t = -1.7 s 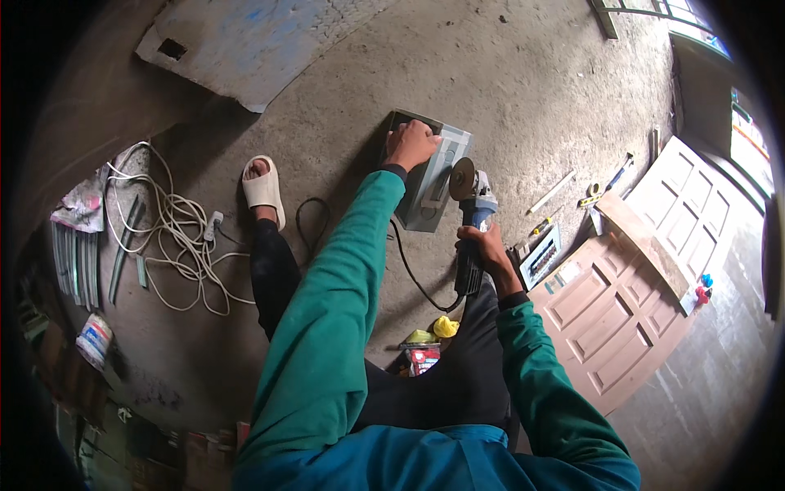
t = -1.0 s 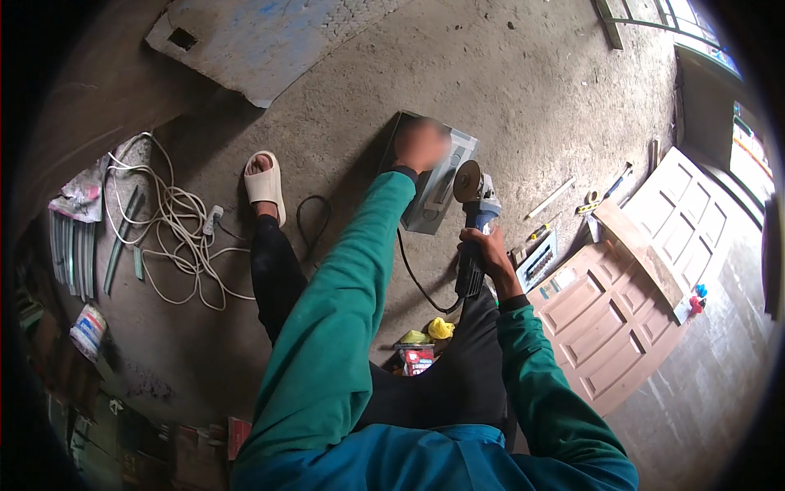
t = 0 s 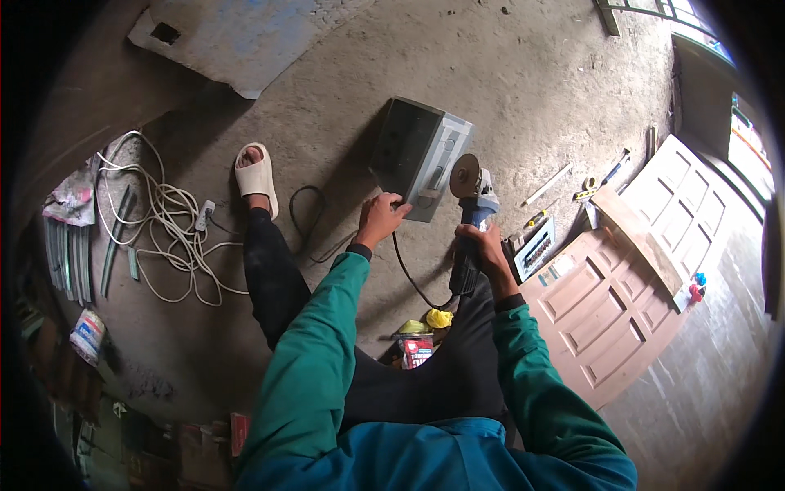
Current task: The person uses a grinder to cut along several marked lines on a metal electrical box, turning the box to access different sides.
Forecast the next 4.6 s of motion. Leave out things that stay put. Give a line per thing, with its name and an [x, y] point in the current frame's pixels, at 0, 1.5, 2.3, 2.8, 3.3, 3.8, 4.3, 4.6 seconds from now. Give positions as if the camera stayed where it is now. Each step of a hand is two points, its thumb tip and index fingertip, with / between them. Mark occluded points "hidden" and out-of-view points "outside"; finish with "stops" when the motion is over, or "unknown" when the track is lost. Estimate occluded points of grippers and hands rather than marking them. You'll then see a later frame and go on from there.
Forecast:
blue angle grinder: [472, 216] [472, 207] [475, 209] [479, 226] [473, 255] [472, 245] [467, 270] [431, 256]
left hand: [411, 206]/[399, 198] [412, 203]/[403, 200] [413, 204]/[404, 206] [338, 201]/[338, 196] [327, 229]/[328, 217] [354, 197]/[351, 200] [290, 309]/[276, 300] [440, 329]/[421, 310]
right hand: [461, 228]/[468, 226] [463, 222]/[465, 222] [465, 220]/[470, 220] [467, 238]/[470, 233] [462, 265]/[465, 261] [461, 258]/[464, 257] [453, 280]/[454, 276] [431, 264]/[440, 255]

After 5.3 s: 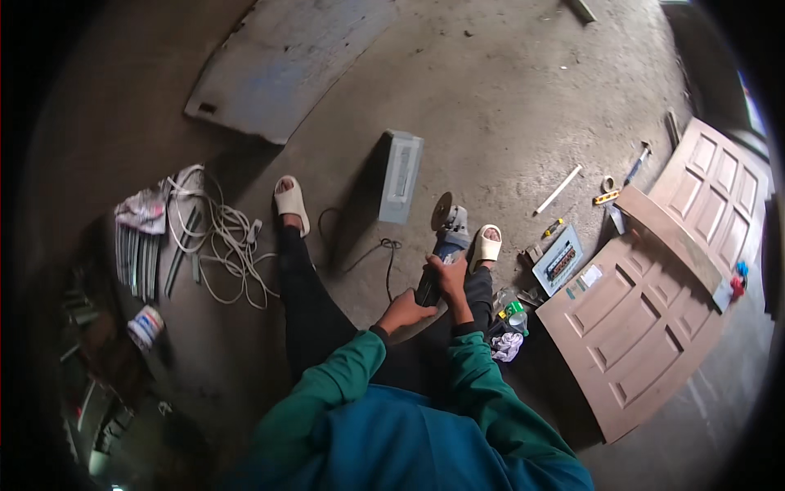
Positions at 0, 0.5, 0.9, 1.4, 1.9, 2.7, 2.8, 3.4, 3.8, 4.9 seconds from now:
blue angle grinder: [444, 250] [458, 255] [467, 259] [462, 263] [459, 260] [451, 263] [452, 264] [450, 257] [438, 233] [436, 225]
gray metal electrical box: [396, 176] [396, 176] [394, 176] [379, 174] [363, 153] [406, 157] [408, 157] [405, 158] [404, 164] [411, 183]
left hand: [432, 309]/[419, 302] [379, 243]/[364, 230] [386, 218]/[371, 210] [359, 205]/[351, 197] [330, 156]/[329, 148] [378, 197]/[373, 191] [381, 195]/[375, 191] [362, 177]/[359, 183] [365, 170]/[361, 175] [382, 205]/[376, 210]
right hand: [428, 257]/[440, 251] [439, 260]/[448, 257] [451, 263]/[459, 263] [449, 265]/[459, 263] [444, 266]/[455, 263] [434, 271]/[445, 267] [435, 271]/[446, 268] [434, 262]/[442, 260] [426, 235]/[432, 235] [428, 225]/[428, 225]

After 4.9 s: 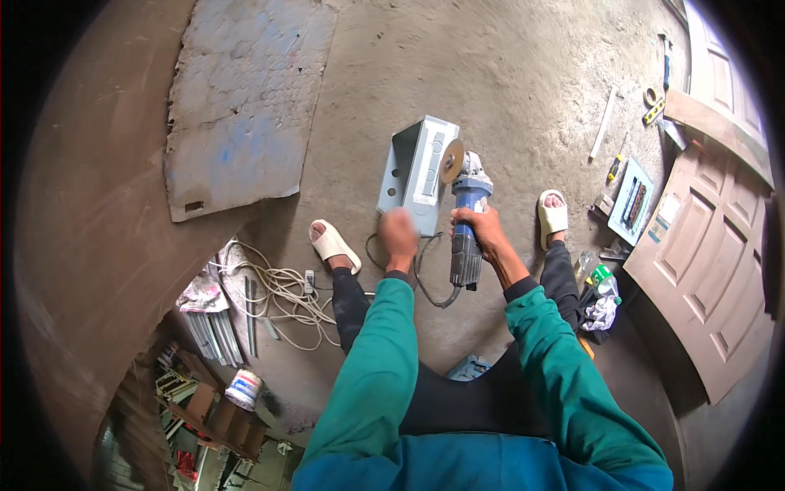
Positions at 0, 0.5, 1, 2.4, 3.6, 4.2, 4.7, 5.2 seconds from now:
left hand: [403, 209]/[401, 218] [409, 212]/[409, 222] [412, 214]/[409, 226] [416, 216]/[415, 228] [418, 217]/[418, 229] stops

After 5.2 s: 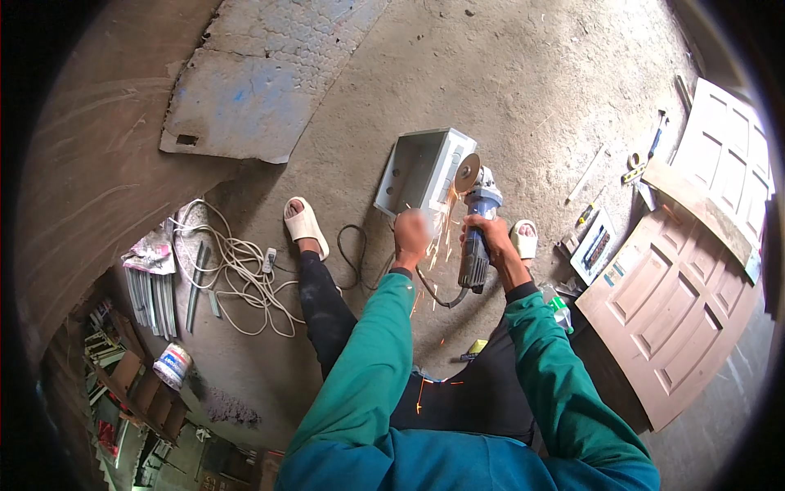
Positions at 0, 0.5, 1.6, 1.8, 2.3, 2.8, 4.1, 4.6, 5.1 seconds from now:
blue angle grinder: [478, 217] [478, 219] [484, 197] [473, 187] [464, 179] stops
gray metal electrical box: [424, 179] [421, 182] [420, 160] [424, 157] [422, 156] stops
left hand: [419, 212]/[414, 222] [420, 218]/[413, 228] [415, 204]/[403, 208] [419, 200]/[410, 197] [417, 200]/[411, 198] stops
right hand: [471, 218]/[467, 222] [471, 223]/[469, 225] [475, 205]/[480, 206] [464, 200]/[470, 201] [455, 191]/[462, 191] stops

